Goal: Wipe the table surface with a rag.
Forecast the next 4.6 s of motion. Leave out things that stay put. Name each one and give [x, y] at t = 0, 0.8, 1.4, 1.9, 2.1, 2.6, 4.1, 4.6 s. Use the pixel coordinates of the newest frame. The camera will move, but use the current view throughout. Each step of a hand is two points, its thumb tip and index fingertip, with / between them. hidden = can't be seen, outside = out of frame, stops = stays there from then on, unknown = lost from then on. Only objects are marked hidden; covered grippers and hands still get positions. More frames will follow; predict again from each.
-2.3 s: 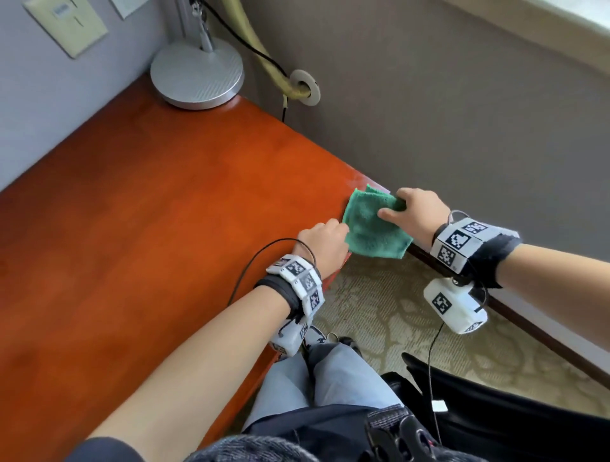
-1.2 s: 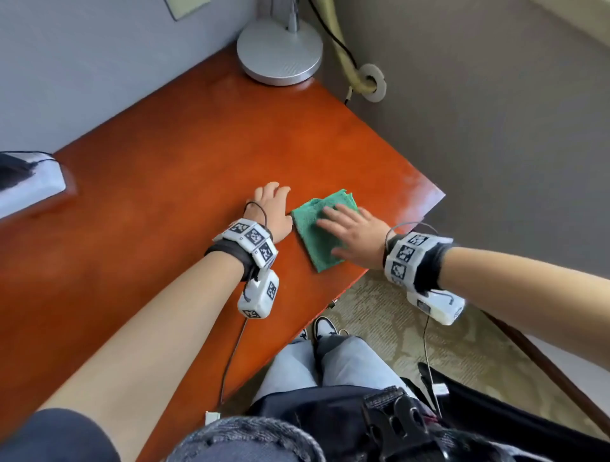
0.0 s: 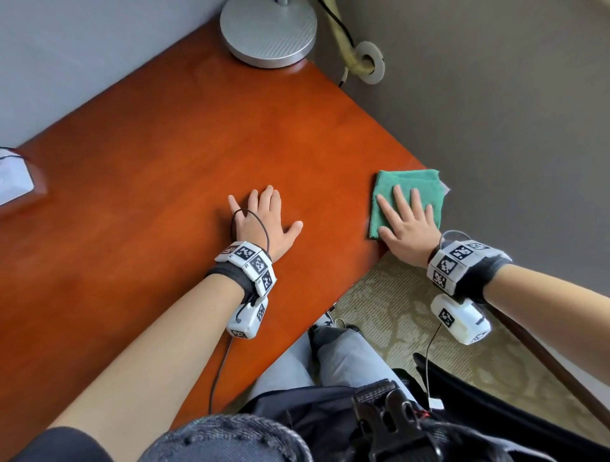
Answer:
green folded rag: [407, 203] [354, 266] [360, 266] [352, 237] [313, 200] [207, 156] outside [58, 437]
left hand: [297, 218]/[275, 189] [301, 222]/[287, 192] [337, 257]/[334, 236] [321, 235]/[316, 217] [281, 204]/[261, 185] [167, 164]/[136, 149] outside outside/[1, 414]
right hand: [378, 225]/[378, 194] [375, 233]/[364, 242] [377, 263]/[395, 265] [359, 212]/[386, 223] [329, 176]/[347, 189] [222, 118]/[242, 131] outside [66, 425]/[58, 385]

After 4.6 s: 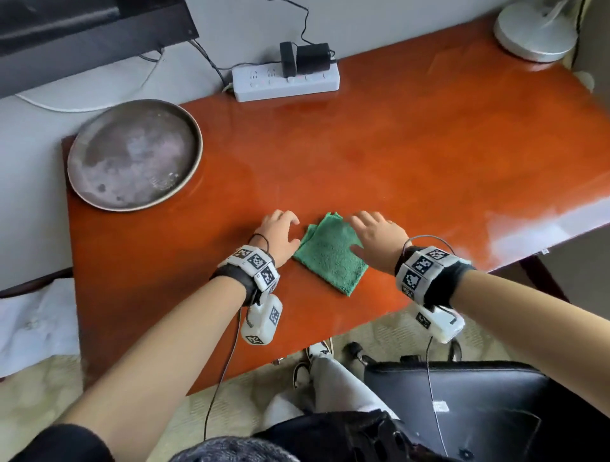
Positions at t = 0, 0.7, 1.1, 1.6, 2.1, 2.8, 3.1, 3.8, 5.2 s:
green folded rag: [333, 252] [380, 192] [306, 285] [308, 179] [323, 280] [398, 277] [317, 305] [327, 305] [168, 293]
left hand: [296, 236]/[298, 222] [274, 241]/[279, 216] [254, 241]/[252, 212] [214, 261]/[203, 236] [221, 263]/[203, 236] [224, 263]/[203, 238] [224, 264]/[202, 238] [210, 268]/[200, 241] [101, 325]/[97, 294]
right hand: [349, 244]/[345, 216] [370, 204]/[368, 189] [309, 298]/[286, 274] [292, 190]/[289, 167] [330, 301]/[313, 277] [370, 282]/[393, 255] [294, 325]/[301, 285] [308, 332]/[312, 285] [162, 318]/[144, 291]

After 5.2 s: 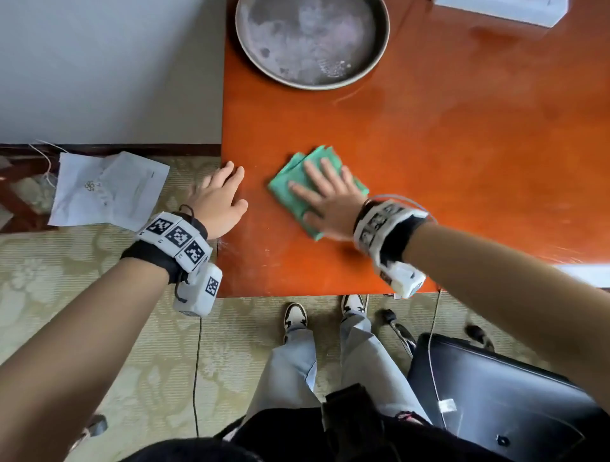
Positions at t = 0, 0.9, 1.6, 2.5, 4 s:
green folded rag: [315, 189] [271, 262] [240, 269] [241, 170] [286, 256]
left hand: [241, 197]/[240, 165] [270, 288]/[276, 250] [240, 294]/[243, 252] [254, 190]/[251, 148] [271, 289]/[312, 261]
right hand: [302, 212]/[289, 178] [380, 212]/[376, 178] [380, 206]/[377, 178] [384, 200]/[377, 180] [386, 206]/[384, 184]

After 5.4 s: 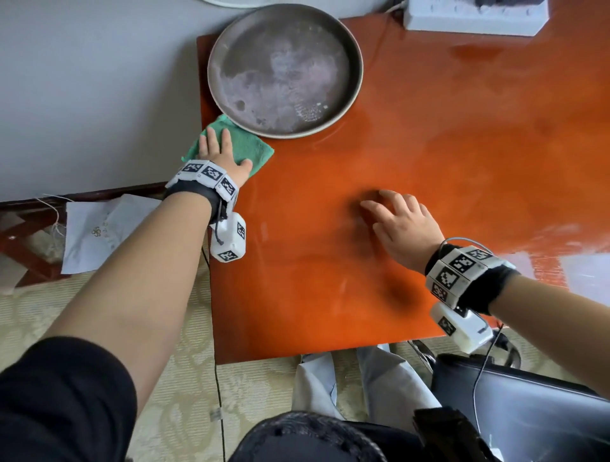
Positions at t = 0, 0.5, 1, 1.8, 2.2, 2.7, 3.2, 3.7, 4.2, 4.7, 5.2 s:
green folded rag: [230, 150] [223, 154] [303, 188] [471, 277] [473, 280] [515, 346] outside [556, 295] [495, 295] [514, 335] [581, 404]
left hand: [245, 162]/[224, 130] [237, 170]/[220, 134] [319, 209]/[320, 168] [461, 305]/[500, 278] [454, 273]/[470, 234] [489, 357]/[516, 315] outside [534, 268]/[550, 230] [482, 307]/[504, 262] [487, 337]/[527, 297] [534, 385]/[577, 361]
right hand: [375, 227]/[366, 215] [377, 221]/[365, 203] [469, 227]/[463, 200] [556, 290]/[556, 273] [496, 296]/[506, 340] [528, 351]/[530, 373] outside [598, 289]/[584, 308] [522, 311]/[533, 317] [526, 353]/[528, 353] [603, 411]/[603, 406]

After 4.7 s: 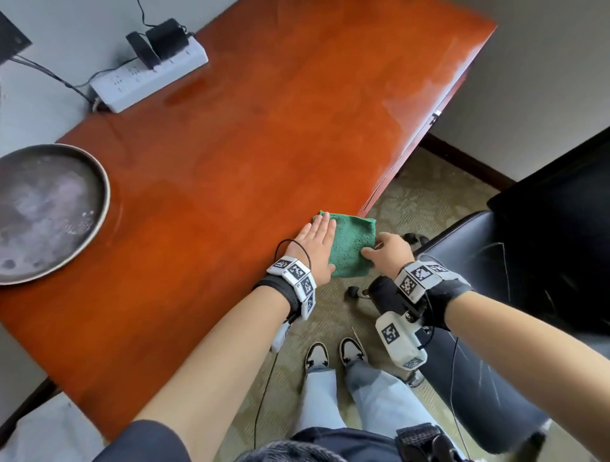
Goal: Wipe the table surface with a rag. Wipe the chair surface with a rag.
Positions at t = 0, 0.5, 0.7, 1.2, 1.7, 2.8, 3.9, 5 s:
green folded rag: [346, 245] [404, 252] [442, 256] [572, 283] outside outside outside [588, 348]
black office chair: [515, 281] [515, 281] [515, 281] [515, 281] [515, 281] outside [572, 280] [538, 280]
left hand: [333, 262]/[329, 217] [377, 265]/[384, 229] [415, 255]/[404, 227] [540, 272]/[517, 252] outside outside outside/[601, 297] [586, 345]/[580, 329]
right hand: [361, 249]/[366, 247] [413, 245]/[414, 241] [454, 250]/[455, 243] outside outside outside outside [563, 345]/[561, 305]

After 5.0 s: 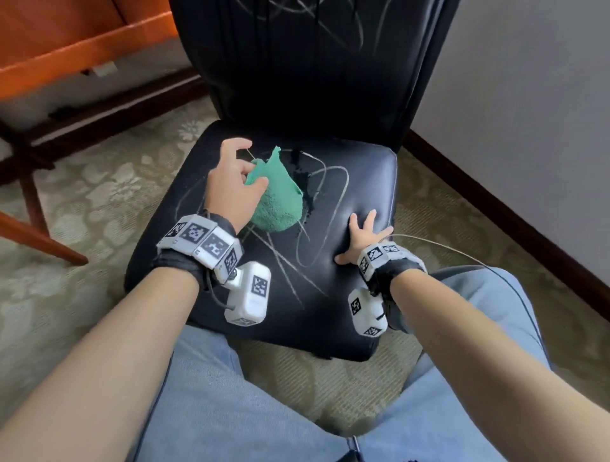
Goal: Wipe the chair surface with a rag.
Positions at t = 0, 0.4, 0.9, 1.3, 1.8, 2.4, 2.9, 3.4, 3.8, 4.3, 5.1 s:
green folded rag: [274, 194] [273, 196] [278, 203] [293, 200] [301, 231] [310, 231] [319, 216] [317, 217] [324, 182] [307, 187] [304, 173]
black office chair: [305, 152] [278, 135] [266, 130] [235, 139] [235, 139] [224, 161] [206, 181] [215, 184] stops
left hand: [261, 179]/[248, 146] [262, 178]/[250, 146] [266, 183]/[257, 150] [282, 181]/[284, 144] [202, 231]/[178, 227] [213, 260]/[189, 289] [217, 250]/[166, 256] [218, 245]/[175, 240] [222, 238]/[178, 238] [225, 240]/[177, 235] [233, 202]/[202, 194]
right hand: [335, 261]/[355, 216] [338, 242]/[354, 221] [353, 237]/[355, 210] [303, 180]/[288, 163] [315, 218]/[321, 196] [303, 243]/[297, 218] [313, 226]/[304, 207] [302, 234]/[297, 209] [306, 187]/[314, 161] [293, 198]/[289, 173] [297, 190]/[285, 172]

